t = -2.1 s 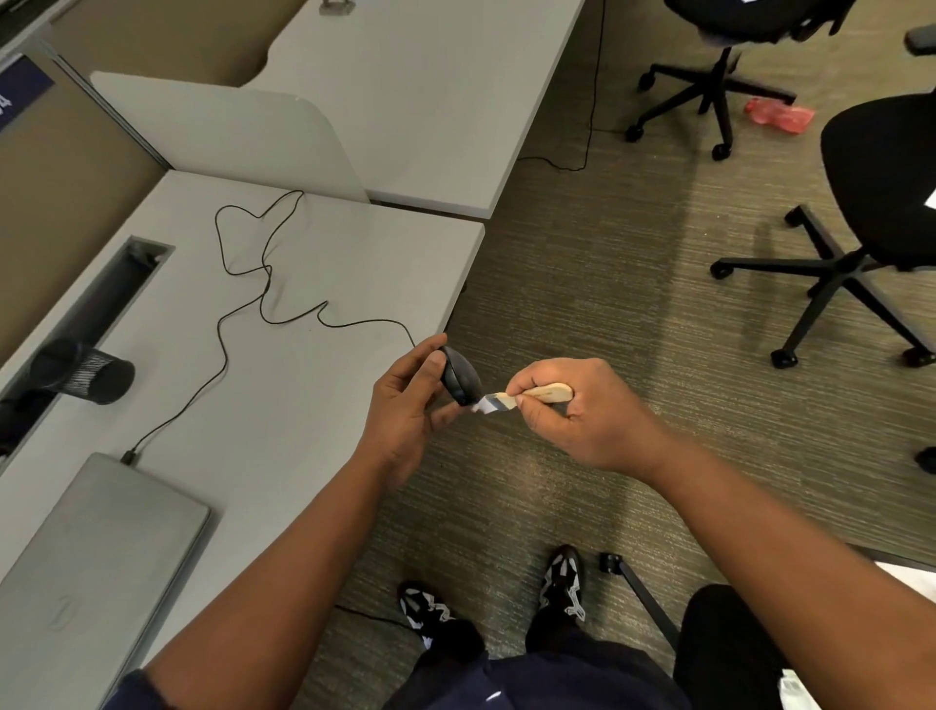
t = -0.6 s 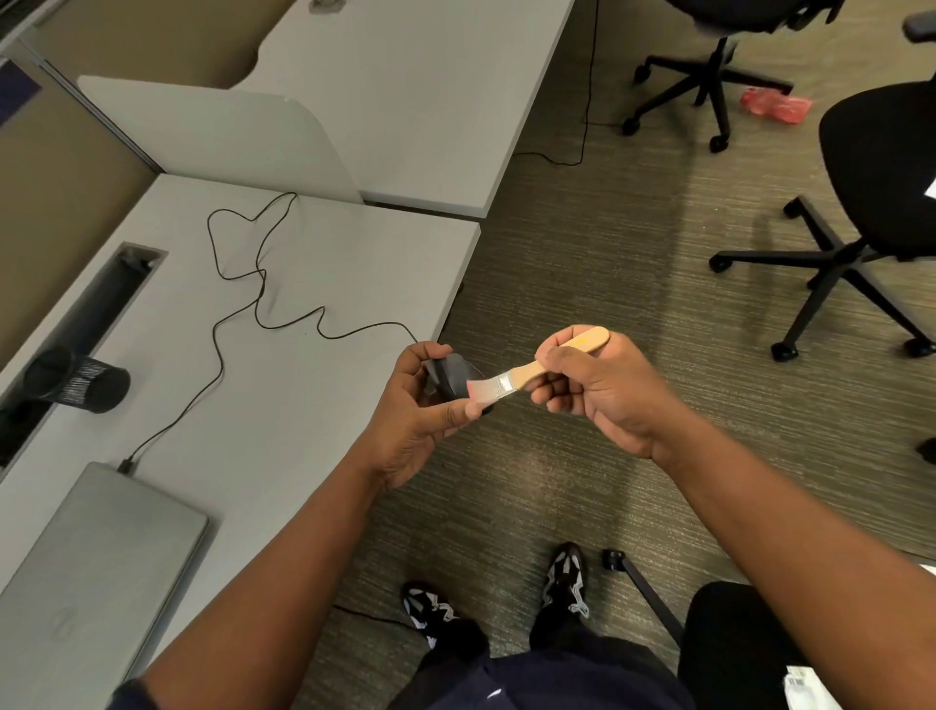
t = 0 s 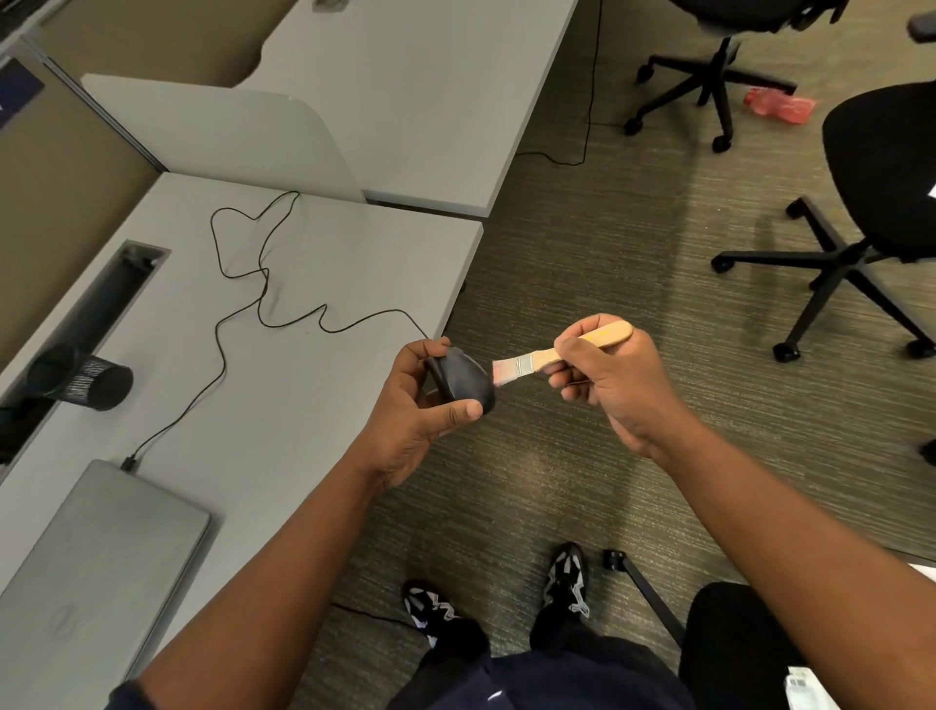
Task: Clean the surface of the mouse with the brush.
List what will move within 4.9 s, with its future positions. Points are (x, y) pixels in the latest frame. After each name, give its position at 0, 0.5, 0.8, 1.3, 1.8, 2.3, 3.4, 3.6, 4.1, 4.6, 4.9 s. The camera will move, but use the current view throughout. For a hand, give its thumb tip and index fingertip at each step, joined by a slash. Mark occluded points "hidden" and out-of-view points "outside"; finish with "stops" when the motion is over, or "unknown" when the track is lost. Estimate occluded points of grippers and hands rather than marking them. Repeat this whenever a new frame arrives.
black wired computer mouse: (464, 379) (459, 380) (466, 394) (465, 396) (462, 395) (466, 393) (480, 413) (484, 411) (485, 411) (478, 415) (479, 416)
small wooden-handled brush: (559, 353) (540, 373) (547, 365) (526, 355) (523, 393) (516, 387) (540, 349) (548, 339) (535, 356) (539, 380) (539, 387)
left hand: (484, 416)/(453, 351) (486, 442)/(444, 321) (487, 455)/(440, 337) (485, 459)/(455, 347) (482, 458)/(453, 347) (483, 457)/(463, 343) (484, 475)/(477, 360) (488, 473)/(477, 360) (488, 475)/(479, 361) stops
right hand: (558, 342)/(558, 345) (541, 362)/(540, 363) (546, 359)/(546, 359) (525, 368)/(517, 354) (520, 391)/(518, 396) (516, 380)/(514, 383) (539, 340)/(535, 346) (550, 327)/(543, 334) (538, 342)/(526, 353) (541, 352)/(528, 364) (540, 365)/(527, 380)

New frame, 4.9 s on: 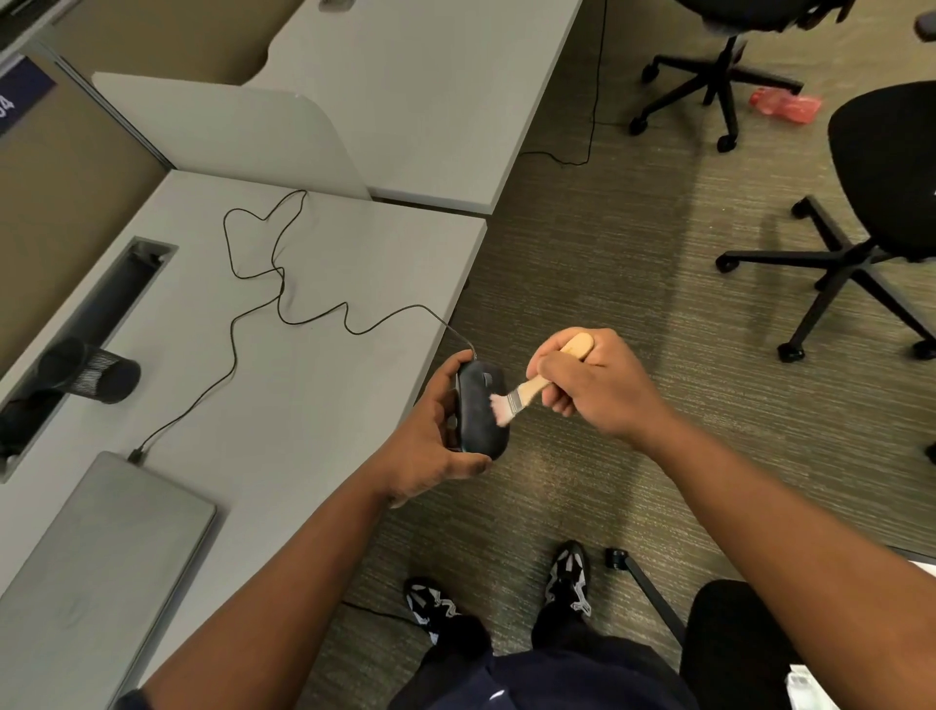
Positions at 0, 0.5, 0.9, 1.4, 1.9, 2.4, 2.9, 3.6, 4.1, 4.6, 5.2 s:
black wired computer mouse: (481, 408) (487, 411) (491, 409) (487, 406) (484, 407) (480, 409) (474, 413) (466, 403) (469, 399) (466, 394) (461, 387)
small wooden-handled brush: (541, 379) (546, 347) (529, 349) (533, 374) (533, 357) (511, 376) (502, 397) (531, 373) (534, 368) (527, 387) (522, 401)
left hand: (491, 473)/(478, 356) (493, 474)/(482, 359) (497, 472)/(486, 357) (502, 467)/(487, 356) (501, 468)/(485, 358) (498, 465)/(481, 358) (492, 471)/(474, 365) (486, 458)/(463, 356) (483, 420)/(462, 353) (451, 380)/(457, 350) (446, 373)/(449, 347)
right hand: (542, 358)/(529, 372) (546, 341)/(532, 352) (527, 340)/(515, 353) (529, 353)/(521, 377) (528, 344)/(516, 361) (502, 384)/(486, 373) (502, 409)/(486, 402) (529, 383)/(508, 375) (530, 381)/(517, 370) (532, 399)/(516, 391) (526, 413)/(509, 404)

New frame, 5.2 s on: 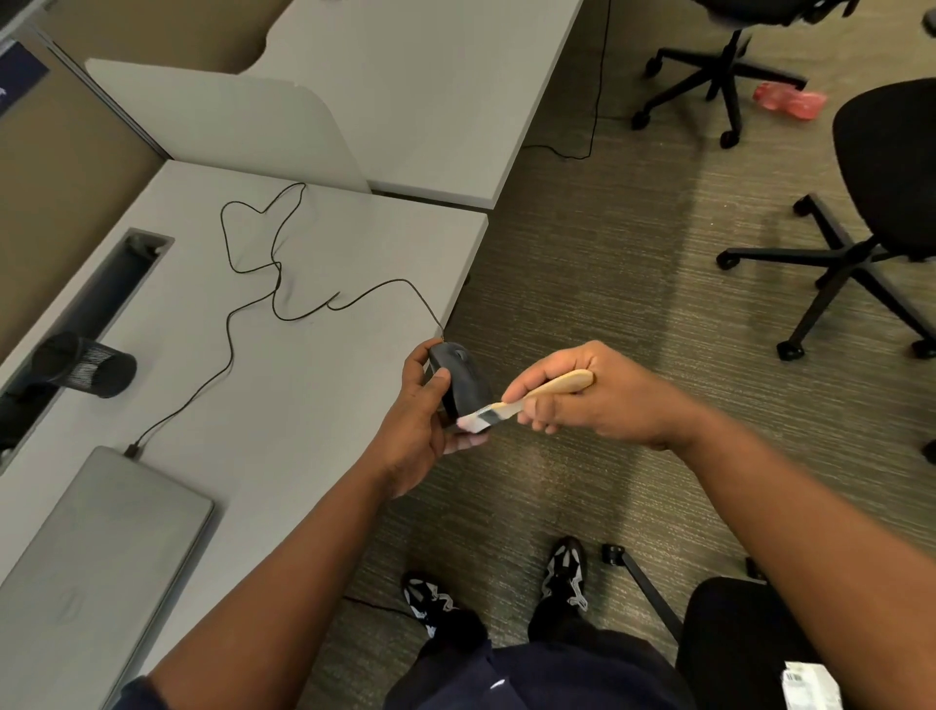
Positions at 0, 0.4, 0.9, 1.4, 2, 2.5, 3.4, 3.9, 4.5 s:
black wired computer mouse: (462, 385) (458, 381) (460, 380) (461, 381) (470, 389) (481, 398) (474, 397) (478, 403) (484, 427)
small wooden-handled brush: (525, 401) (534, 403) (510, 428) (525, 430) (526, 385) (559, 335) (543, 360) (552, 332) (528, 332)
left hand: (447, 371)/(450, 344) (442, 366)/(440, 340) (445, 361)/(443, 344) (446, 362)/(440, 346) (447, 372)/(463, 347) (459, 379)/(472, 347) (465, 384)/(468, 352) (464, 397)/(477, 374) (478, 419)/(489, 395)
right hand: (528, 413)/(511, 404) (535, 410)/(522, 408) (504, 436)/(515, 446) (523, 434)/(535, 450) (525, 383)/(514, 385) (552, 336)/(540, 331) (549, 348)/(529, 358) (547, 326)/(534, 331) (525, 326)/(517, 335)

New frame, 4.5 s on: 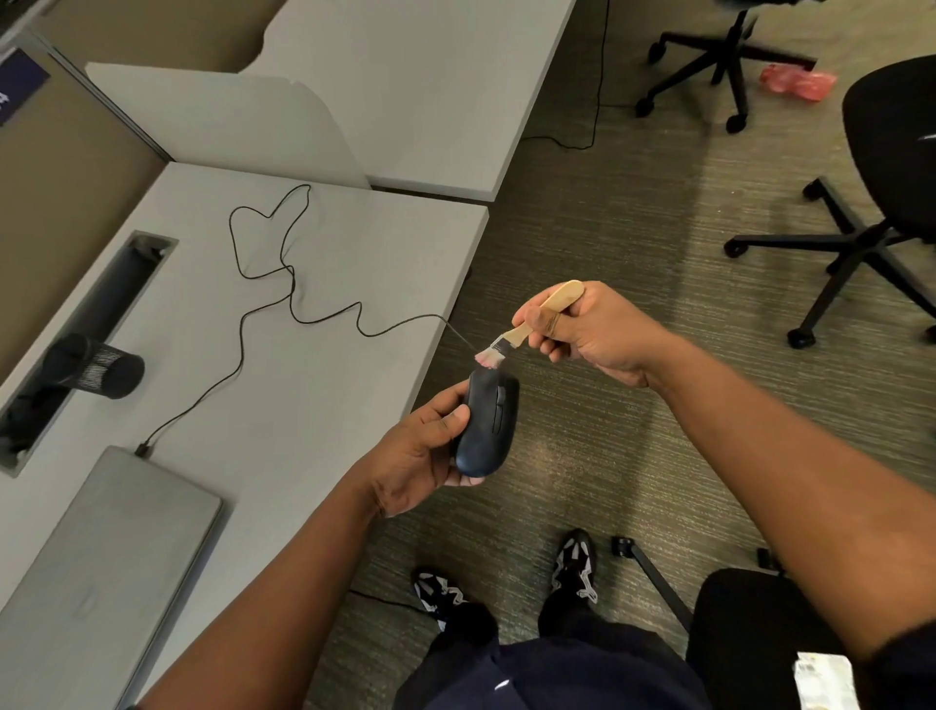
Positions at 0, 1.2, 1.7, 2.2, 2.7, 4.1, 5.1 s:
small wooden-handled brush: (528, 324) (543, 302) (538, 311) (547, 322) (534, 335) (551, 319) (547, 330)
right hand: (525, 318)/(517, 327) (540, 279)/(527, 305) (533, 302)/(524, 313) (548, 324)/(536, 323) (540, 331)/(527, 333) (559, 318)/(544, 315) (554, 336)/(541, 328)

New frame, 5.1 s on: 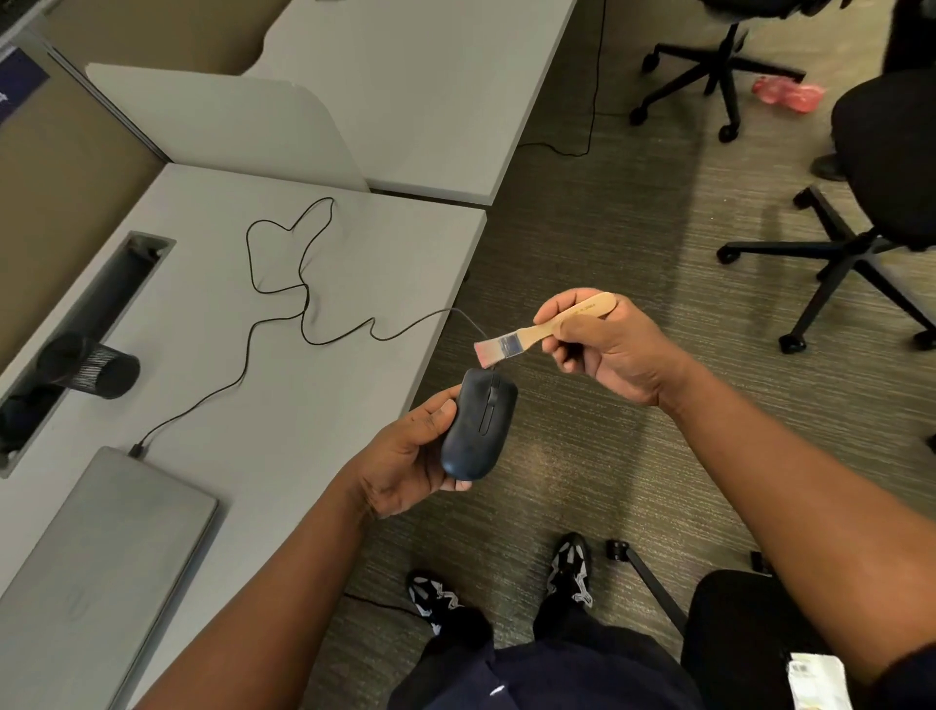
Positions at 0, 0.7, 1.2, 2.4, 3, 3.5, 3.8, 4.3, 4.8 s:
black wired computer mouse: (478, 423) (469, 411) (469, 411) (467, 385) (471, 395) (469, 395) (469, 400) stops
small wooden-handled brush: (546, 329) (553, 328) (553, 344) (536, 360) (514, 344) (520, 365) (517, 350) (530, 335) (527, 337)
left hand: (466, 406)/(488, 396) (452, 395)/(473, 388) (443, 395)/(469, 390) (462, 379)/(469, 353) (470, 395)/(473, 361) (468, 395)/(470, 362) (468, 396)/(470, 364) stops
right hand: (552, 335)/(540, 327) (557, 332)/(542, 330) (557, 337)/(540, 336) (539, 349)/(521, 352) (519, 338)/(501, 343) (527, 347)/(509, 360) (522, 343)/(502, 347) (531, 336)/(519, 335) (532, 342)/(518, 338)

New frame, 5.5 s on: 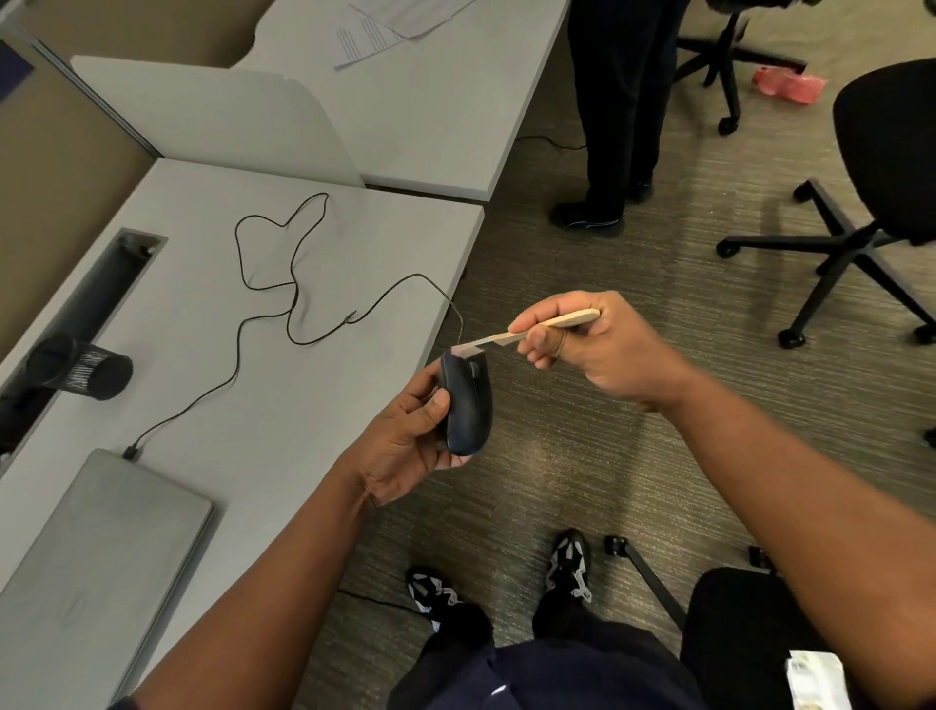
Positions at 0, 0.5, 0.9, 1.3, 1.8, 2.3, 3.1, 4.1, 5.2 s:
small wooden-handled brush: (525, 334) (535, 339) (529, 337) (526, 348) (519, 371) (510, 340) (497, 331) (508, 371) (510, 375)
left hand: (461, 399)/(470, 366) (458, 398)/(468, 363) (458, 393)/(467, 358) (462, 399)/(468, 359) (456, 392)/(461, 353) (454, 387)/(455, 349) (453, 390)/(456, 346) (446, 396)/(447, 354) (447, 389)/(449, 351)
right hand: (529, 339)/(514, 338) (534, 343)/(523, 342) (528, 330)/(515, 334) (530, 340)/(512, 343) (520, 355)/(500, 365) (510, 329)/(490, 340) (492, 325)/(477, 328) (504, 358)/(483, 365) (506, 352)/(488, 363)

